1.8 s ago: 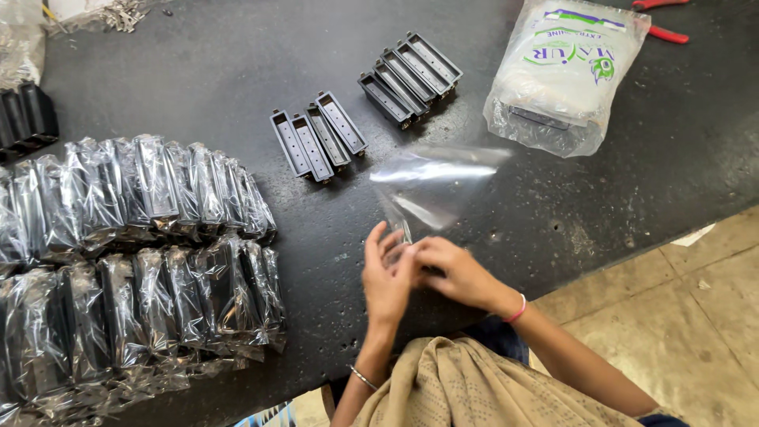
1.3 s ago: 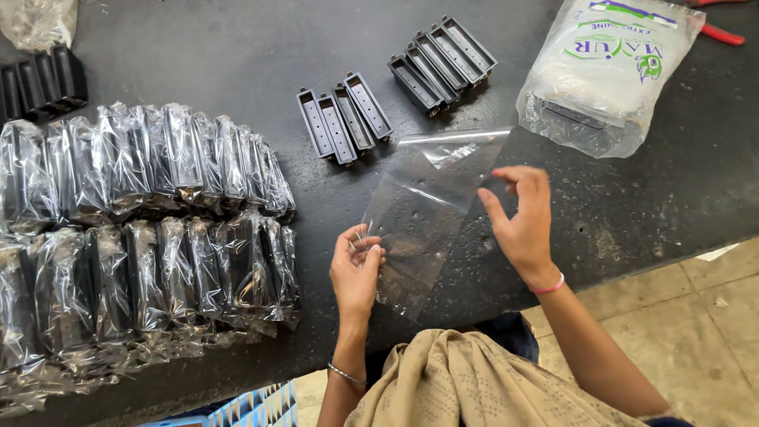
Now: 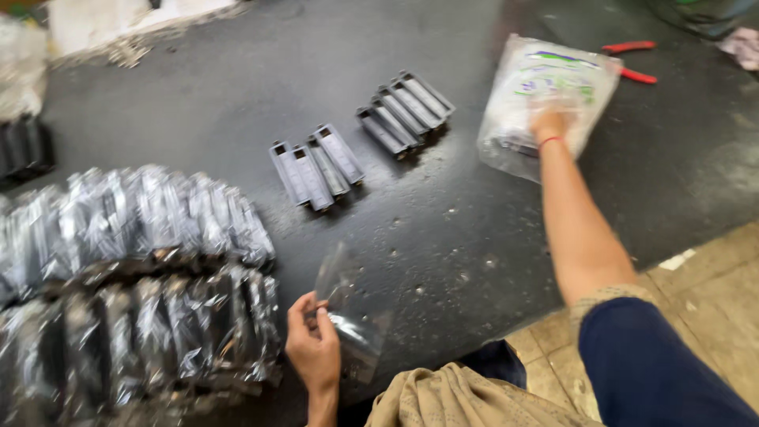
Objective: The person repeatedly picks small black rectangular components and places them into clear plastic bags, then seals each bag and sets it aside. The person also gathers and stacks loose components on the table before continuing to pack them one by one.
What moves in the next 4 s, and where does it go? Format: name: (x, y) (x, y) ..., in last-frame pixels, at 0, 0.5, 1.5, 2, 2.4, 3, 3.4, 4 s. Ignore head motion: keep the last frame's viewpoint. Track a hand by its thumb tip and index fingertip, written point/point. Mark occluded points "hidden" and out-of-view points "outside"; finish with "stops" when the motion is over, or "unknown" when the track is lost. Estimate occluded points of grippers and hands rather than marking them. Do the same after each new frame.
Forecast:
clear plastic bag: (350, 318) (371, 310) (375, 324) (393, 325) (386, 336) (396, 328) (394, 341) (412, 351)
left hand: (321, 309)/(313, 293) (334, 300)/(329, 289) (351, 306)/(348, 300) (357, 307)/(364, 319) (346, 313)/(344, 310) (361, 313)/(366, 299) (363, 310)/(365, 310) (378, 311)/(386, 317)
right hand: (524, 114)/(532, 105) (467, 195)/(465, 186) (393, 296)/(383, 285) (400, 284)/(401, 287) (392, 293)/(394, 287) (399, 284)/(406, 299) (402, 286)/(404, 289) (403, 288)/(402, 301)

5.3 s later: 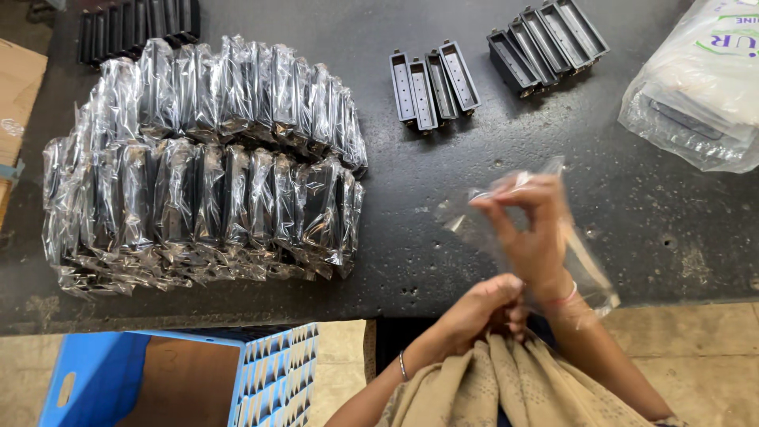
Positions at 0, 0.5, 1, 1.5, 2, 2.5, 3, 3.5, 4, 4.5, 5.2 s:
clear plastic bag: (528, 237) (500, 222) (438, 204) (414, 189) (417, 188) (416, 188) (423, 192) (453, 204) (461, 205) (462, 211) (465, 219)
black rectangular plastic component: (458, 77) (458, 77) (458, 77) (458, 77) (458, 77) (484, 128) (513, 239) (484, 217) (466, 200) (464, 207) (467, 221)
left hand: (513, 285)/(513, 297) (449, 233)/(440, 214) (388, 196)/(384, 186) (466, 232)/(439, 181) (463, 208)/(457, 178) (462, 206)/(459, 179) (466, 209)/(464, 182) (501, 232)/(497, 202) (491, 252)/(484, 209) (495, 272)/(501, 244) (455, 228)/(463, 211)
right hand: (473, 205)/(494, 190) (458, 239)/(495, 160) (460, 256)/(472, 188) (459, 233)/(448, 186) (478, 141)/(479, 125) (490, 164)/(509, 153) (551, 243)/(558, 250) (514, 237)/(512, 240) (489, 235)/(487, 219) (490, 251)/(480, 234) (481, 254)/(477, 237)

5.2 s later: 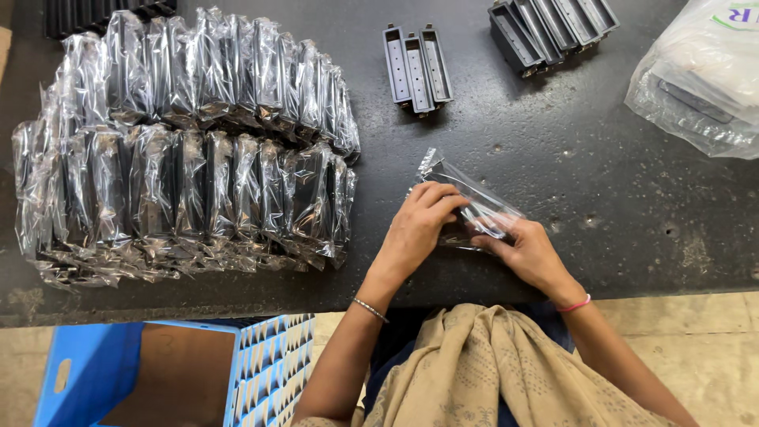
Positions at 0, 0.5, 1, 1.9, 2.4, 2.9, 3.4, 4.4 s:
clear plastic bag: (463, 206) (452, 229) (460, 237) (449, 225) (445, 237) (454, 244) (461, 252) (458, 218)
black rectangular plastic component: (465, 211) (452, 229) (451, 237) (448, 233) (447, 246) (455, 254) (460, 260) (455, 222)
left hand: (452, 217)/(461, 199) (470, 228)/(458, 227) (474, 214)/(435, 185) (433, 191)/(423, 192) (449, 224)/(440, 215) (453, 228)/(448, 221) (465, 239)/(455, 224) (460, 218)/(447, 202)
right hand: (478, 242)/(475, 225) (546, 211)/(538, 203) (539, 210)/(531, 203) (471, 233)/(464, 214) (473, 238)/(464, 218) (477, 242)/(466, 224) (478, 248)/(466, 230) (482, 212)/(475, 196)

